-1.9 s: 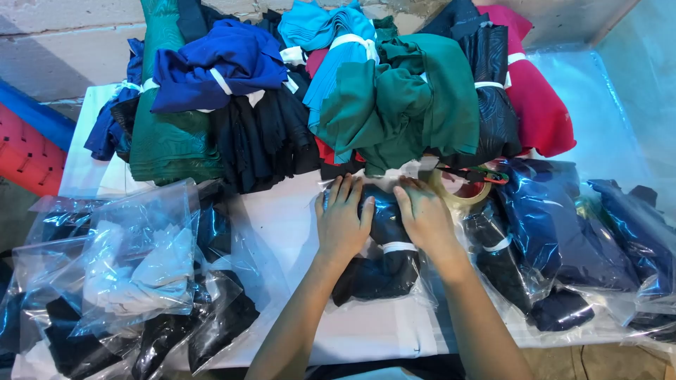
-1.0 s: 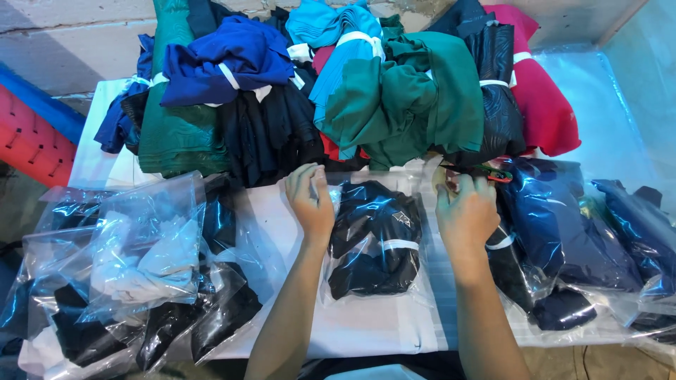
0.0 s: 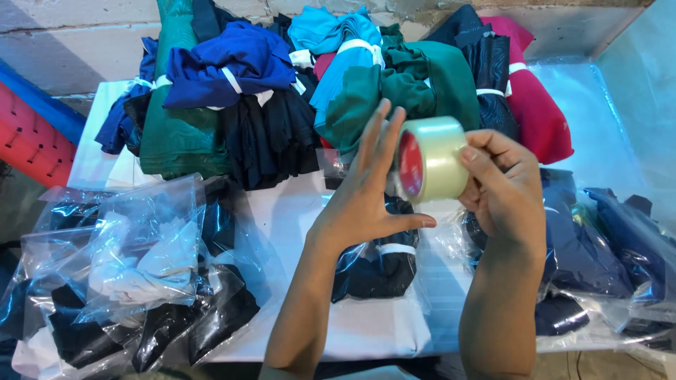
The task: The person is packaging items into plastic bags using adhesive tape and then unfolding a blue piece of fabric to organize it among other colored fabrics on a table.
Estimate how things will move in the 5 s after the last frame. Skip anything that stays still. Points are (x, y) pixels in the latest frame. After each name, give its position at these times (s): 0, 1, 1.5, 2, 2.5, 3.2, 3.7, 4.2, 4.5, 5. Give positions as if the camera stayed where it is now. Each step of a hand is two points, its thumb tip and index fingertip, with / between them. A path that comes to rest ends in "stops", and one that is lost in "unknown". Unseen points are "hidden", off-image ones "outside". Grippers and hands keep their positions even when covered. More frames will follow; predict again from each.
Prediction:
roll of clear adhesive tape: (431, 159) (405, 149) (400, 145) (393, 144) (394, 152) (386, 147) (390, 148) stops
left hand: (437, 224)/(400, 114) (402, 163)/(383, 135) (424, 178)/(371, 123) (411, 172)/(363, 124) (389, 150)/(362, 138) (387, 144)/(354, 131) (393, 148)/(353, 133) (400, 154)/(351, 133) (401, 156)/(351, 134) (405, 159)/(353, 131)
right hand: (464, 151)/(453, 141) (427, 175)/(420, 149) (425, 158)/(417, 154) (430, 151)/(411, 158) (435, 156)/(416, 141) (421, 171)/(417, 127) (419, 178)/(420, 132) (421, 179)/(420, 139) (421, 178)/(417, 141) (425, 172)/(415, 144)

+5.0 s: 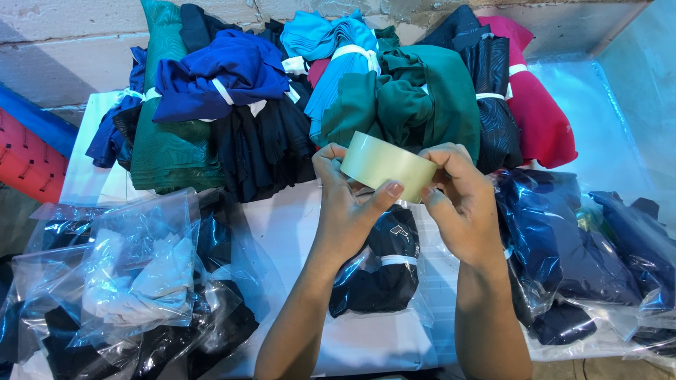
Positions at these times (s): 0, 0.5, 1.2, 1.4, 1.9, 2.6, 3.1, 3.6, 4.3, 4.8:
left hand: (402, 179)/(348, 145) (395, 179)/(347, 143) (401, 189)/(350, 144) (404, 191)/(354, 146) (405, 187)/(357, 144) (402, 188)/(356, 146) (402, 186)/(356, 145) (400, 183)/(355, 144) (396, 178)/(354, 143) (389, 172)/(347, 143)
right hand: (424, 189)/(414, 159) (423, 189)/(413, 167) (435, 186)/(417, 178) (437, 182)/(419, 179) (438, 182)/(416, 178) (445, 183)/(419, 180) (438, 186)/(416, 176) (431, 191)/(415, 174) (423, 189)/(413, 164) (416, 191)/(413, 151)

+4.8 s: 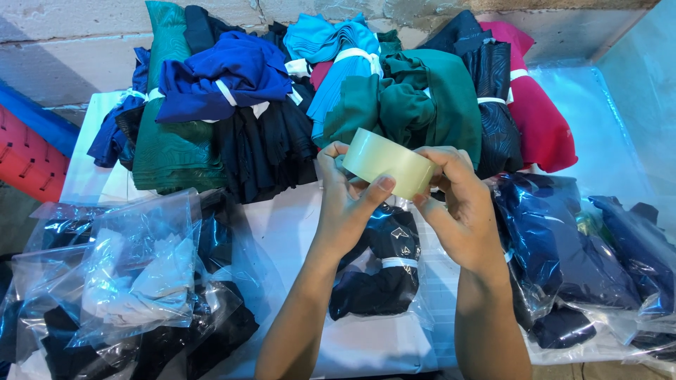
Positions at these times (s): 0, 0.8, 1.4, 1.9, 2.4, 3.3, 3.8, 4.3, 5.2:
roll of clear adhesive tape: (388, 165) (382, 162) (381, 165) (397, 171) (384, 168) (372, 163) stops
left hand: (392, 173)/(349, 144) (382, 166)/(343, 143) (384, 173)/(345, 138) (405, 173)/(362, 147) (378, 166)/(352, 138) (356, 157)/(345, 132) (352, 154)/(346, 134) (352, 155)/(347, 138) (360, 154)/(345, 138)
right hand: (418, 192)/(415, 153) (407, 181)/(406, 141) (400, 186)/(398, 186) (421, 192)/(416, 181) (405, 187)/(399, 190) (410, 177)/(383, 189) (414, 177)/(386, 188) (406, 180)/(386, 179) (386, 198)/(390, 166)

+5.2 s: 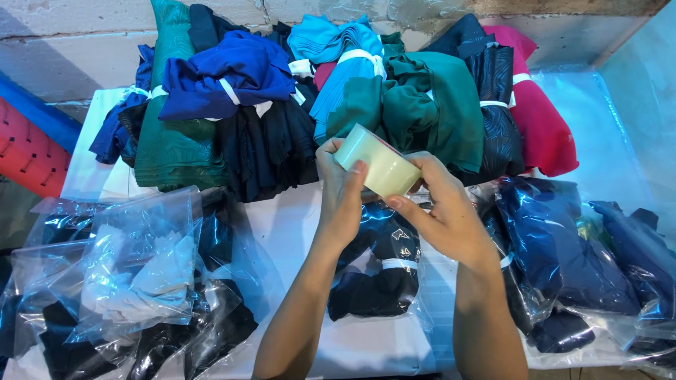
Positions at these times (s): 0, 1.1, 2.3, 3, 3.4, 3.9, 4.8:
roll of clear adhesive tape: (377, 164) (362, 150) (373, 164) (370, 165) (378, 178) (374, 184) (370, 189)
left hand: (363, 154)/(348, 138) (362, 156)/(323, 138) (393, 185)/(347, 133) (399, 186)/(343, 136) (394, 202)/(368, 149) (394, 199)/(367, 151) (390, 203)/(358, 159)
right hand: (388, 199)/(392, 167) (402, 170)/(403, 154) (416, 167)/(413, 168) (408, 171)/(409, 166) (407, 178)/(406, 177) (403, 178)/(400, 175) (410, 172)/(401, 161)

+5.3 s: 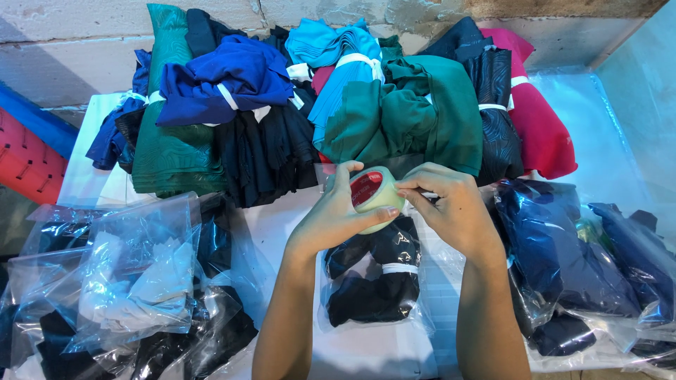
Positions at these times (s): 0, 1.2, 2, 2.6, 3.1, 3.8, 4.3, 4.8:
roll of clear adhesive tape: (375, 196) (375, 200) (381, 212) (389, 226) (399, 237) (393, 249) (395, 254) (394, 270)
left hand: (396, 212)/(363, 165) (387, 227)/(373, 165) (406, 222)/(409, 176) (402, 251)/(412, 204) (403, 271)/(426, 204) (399, 279)/(434, 247) (402, 289)/(435, 245) (403, 302)/(446, 235)
right hand: (402, 192)/(394, 185) (405, 195)/(400, 198) (411, 199)/(403, 202) (419, 206)/(415, 208) (447, 198)/(440, 208) (446, 194)/(442, 203) (450, 195)/(447, 200) (446, 209)/(445, 216)

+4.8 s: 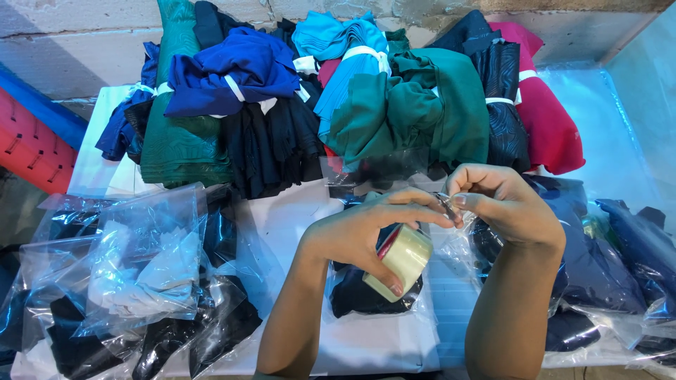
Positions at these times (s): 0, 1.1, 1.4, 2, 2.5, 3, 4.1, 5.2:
roll of clear adhesive tape: (398, 261) (413, 252) (419, 230) (410, 244) (420, 246) (437, 245) (401, 236) (380, 191)
small thread snips: hidden hidden hidden hidden hidden hidden (455, 201) (448, 178)
left hand: (407, 292)/(451, 226) (426, 266)/(433, 238) (428, 238)/(434, 223) (424, 228)/(431, 221) (441, 256)/(449, 252) (454, 240)/(464, 230) (427, 214)/(431, 213) (388, 177)/(399, 159)
right hand: (452, 201)/(451, 208) (444, 218)/(444, 226) (454, 219)/(449, 223) (454, 219)/(450, 224) (456, 223)/(450, 182) (466, 221)/(462, 185) (450, 210)/(457, 198) (442, 189)/(438, 164)

